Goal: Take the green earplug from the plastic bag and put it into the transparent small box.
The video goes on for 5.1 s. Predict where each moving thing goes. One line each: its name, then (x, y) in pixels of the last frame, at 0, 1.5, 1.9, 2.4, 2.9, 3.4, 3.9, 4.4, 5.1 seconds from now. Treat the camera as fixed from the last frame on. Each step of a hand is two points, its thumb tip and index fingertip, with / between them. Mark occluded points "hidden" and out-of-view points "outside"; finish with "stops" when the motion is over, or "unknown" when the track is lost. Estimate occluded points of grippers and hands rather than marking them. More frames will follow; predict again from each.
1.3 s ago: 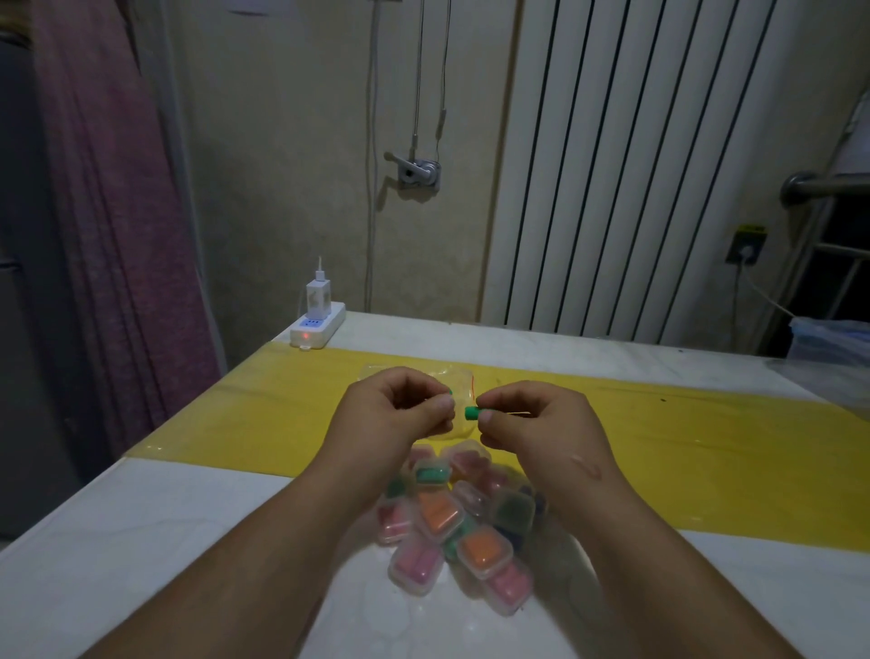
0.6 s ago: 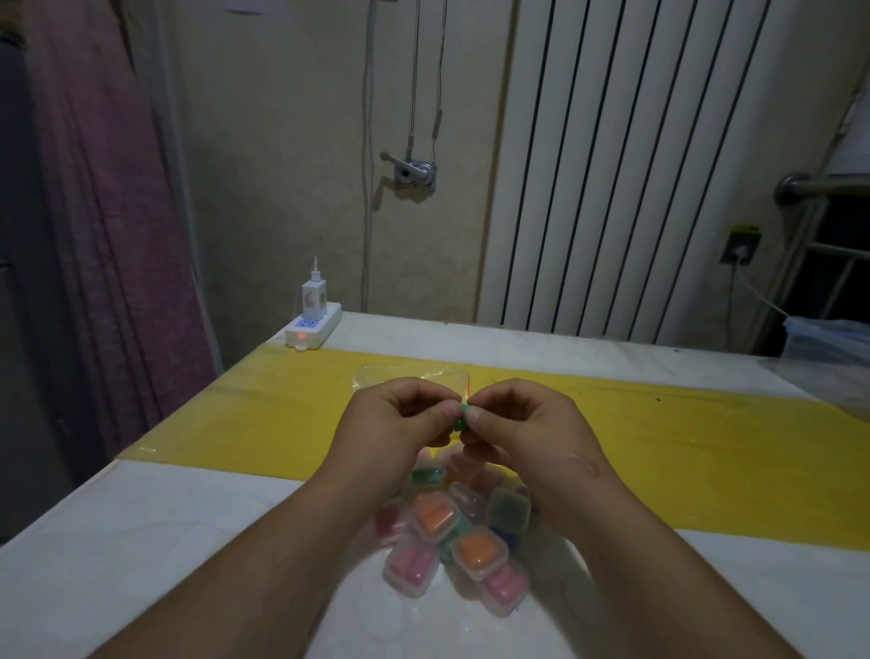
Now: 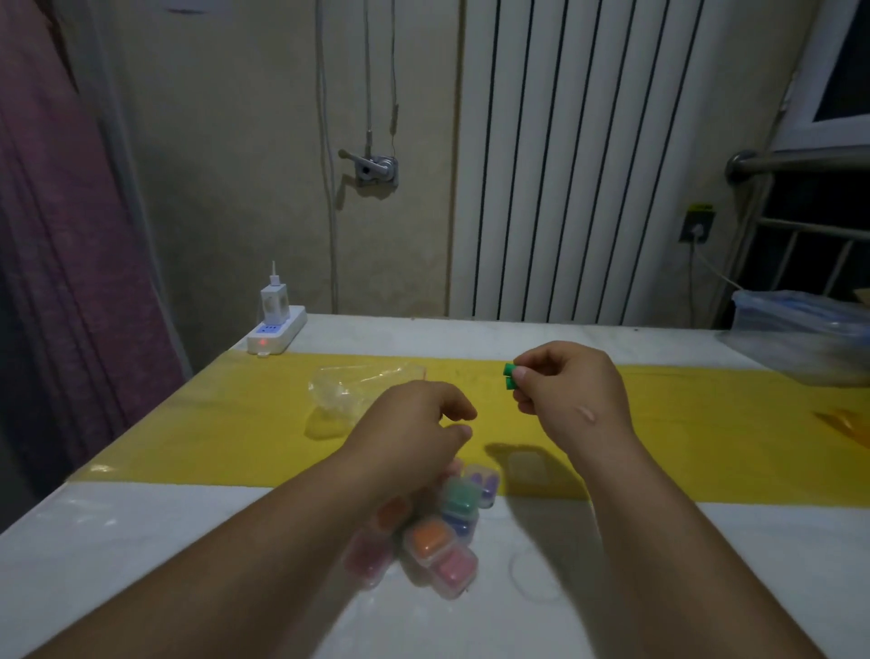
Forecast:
green earplugs: (510, 376) (425, 424) (434, 408) (437, 400) (419, 419) (434, 414) (412, 421) (412, 433) (415, 425)
small transparent box: hidden (397, 409) (402, 409) (394, 397) (382, 386) (393, 402) (394, 393) (394, 399) (381, 389)
left hand: (467, 421)/(477, 410) (394, 439)/(392, 383) (394, 413)/(402, 381) (392, 415)/(388, 374) (362, 386)/(389, 361) (395, 417)/(400, 388) (399, 413)/(397, 384) (404, 414)/(395, 388) (341, 378)/(372, 355)
right hand: (517, 367)/(512, 370) (420, 404)/(408, 414) (409, 417)/(406, 399) (450, 393)/(428, 385) (428, 405)/(409, 402) (404, 414)/(404, 401) (415, 400)/(397, 412) (409, 405)/(395, 420) (409, 400)/(402, 423)

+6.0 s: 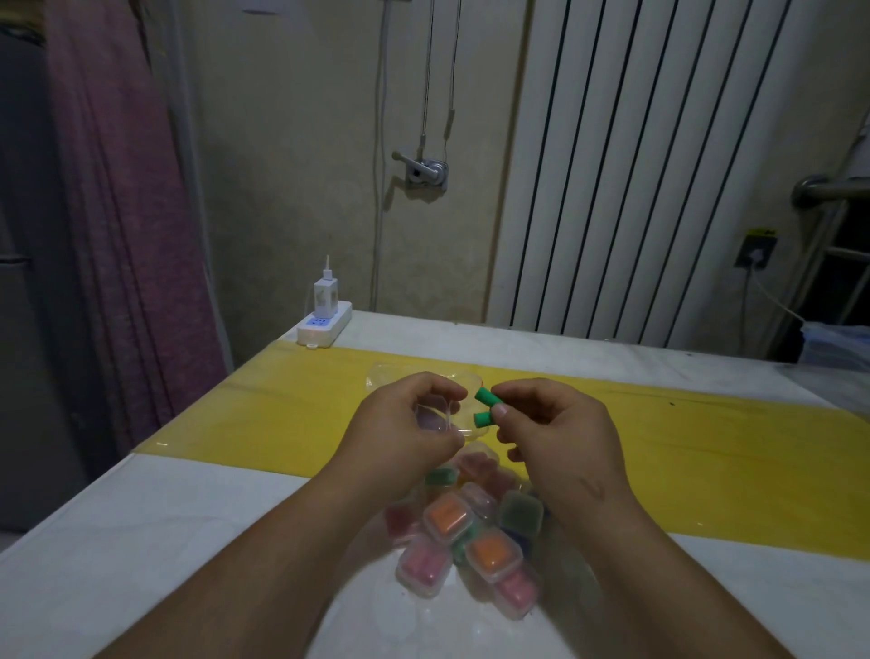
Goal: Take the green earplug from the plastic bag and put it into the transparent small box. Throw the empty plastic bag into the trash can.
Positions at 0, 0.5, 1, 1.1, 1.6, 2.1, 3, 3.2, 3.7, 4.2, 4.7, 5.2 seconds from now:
green earplugs: (485, 408) (464, 413) (472, 417) (479, 414) (472, 404) (487, 395) (524, 434) (527, 438) (528, 452) stops
small transparent box: (439, 414) (433, 411) (439, 409) (457, 408) (472, 403) (490, 394) (526, 433) (527, 437) (528, 452) stops
clear plastic zip bag: (428, 370) (428, 370) (428, 370) (428, 370) (428, 370) (428, 370) (428, 370) (428, 370) (428, 370) (479, 331) (473, 382) (450, 378)
left hand: (460, 432)/(468, 393) (467, 434)/(466, 390) (464, 442)/(460, 367) (461, 411)/(455, 364) (457, 405)/(456, 388) (446, 389)/(444, 381) (401, 409)/(424, 403) (389, 422)/(423, 410) (383, 429)/(406, 396) (405, 370)/(420, 353) (451, 400)/(468, 345) (435, 392)/(427, 377)
right hand: (495, 407)/(488, 390) (478, 407)/(470, 399) (482, 404)/(486, 398) (489, 402)/(491, 397) (490, 392)/(487, 387) (496, 388)/(497, 381) (530, 410)/(543, 417) (531, 414)/(546, 425) (544, 417)/(533, 420) (485, 396)/(479, 342) (488, 396)/(487, 394) (443, 405)/(441, 378)

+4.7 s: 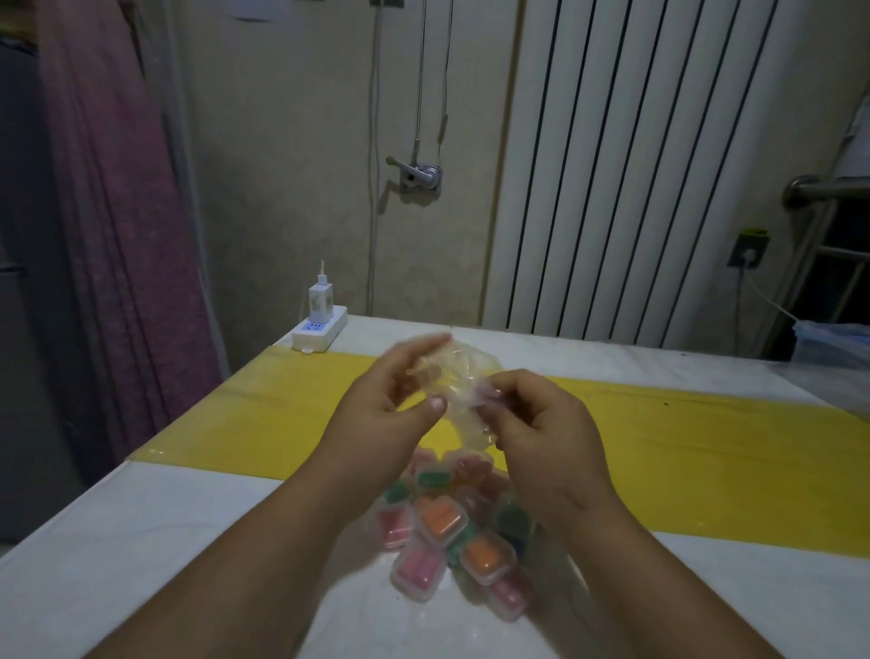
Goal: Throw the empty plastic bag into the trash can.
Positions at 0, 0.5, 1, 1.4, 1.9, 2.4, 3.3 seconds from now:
clear plastic zip bag: (459, 386) (437, 382) (464, 405) (414, 409) (45, 439) outside outside
left hand: (444, 403)/(460, 349) (428, 396)/(420, 381) (458, 424)/(465, 396) (420, 401)/(427, 388) (233, 392)/(233, 389) outside outside
right hand: (481, 399)/(479, 397) (435, 409)/(433, 382) (471, 402)/(482, 396) (461, 420)/(439, 392) (313, 382)/(279, 360) outside outside

